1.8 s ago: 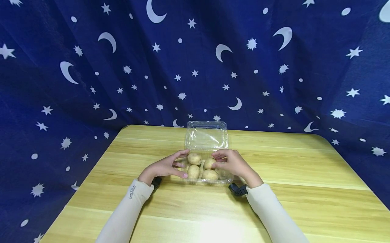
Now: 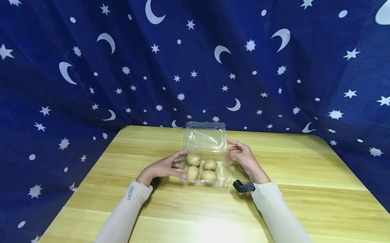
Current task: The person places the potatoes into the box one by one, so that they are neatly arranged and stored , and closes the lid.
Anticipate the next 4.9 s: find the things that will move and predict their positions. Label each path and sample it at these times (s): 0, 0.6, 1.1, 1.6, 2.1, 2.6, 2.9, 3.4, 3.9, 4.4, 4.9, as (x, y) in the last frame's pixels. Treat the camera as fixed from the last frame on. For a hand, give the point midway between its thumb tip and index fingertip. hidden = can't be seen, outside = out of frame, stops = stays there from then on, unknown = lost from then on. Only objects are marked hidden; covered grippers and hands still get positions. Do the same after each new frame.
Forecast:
clear plastic box with hinged lid: (206, 153) (206, 153) (206, 152) (206, 152) (206, 152) (206, 153) (206, 155) (206, 156) (206, 160) (206, 162) (206, 163)

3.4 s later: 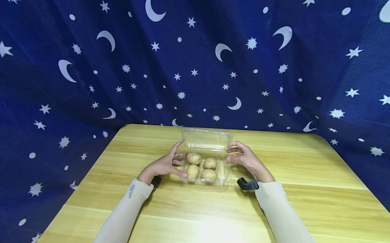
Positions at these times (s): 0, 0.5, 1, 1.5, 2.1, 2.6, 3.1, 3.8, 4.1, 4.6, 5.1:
clear plastic box with hinged lid: (207, 155) (207, 159) (207, 161) (206, 162) stops
left hand: (188, 157) (189, 159) (189, 158) (187, 150) (185, 147) (185, 149) (186, 152) (189, 156) (189, 158) (189, 160) (189, 161)
right hand: (232, 154) (231, 154) (233, 154) (237, 151) (236, 150) (234, 153) (233, 156) (232, 159) (232, 161) stops

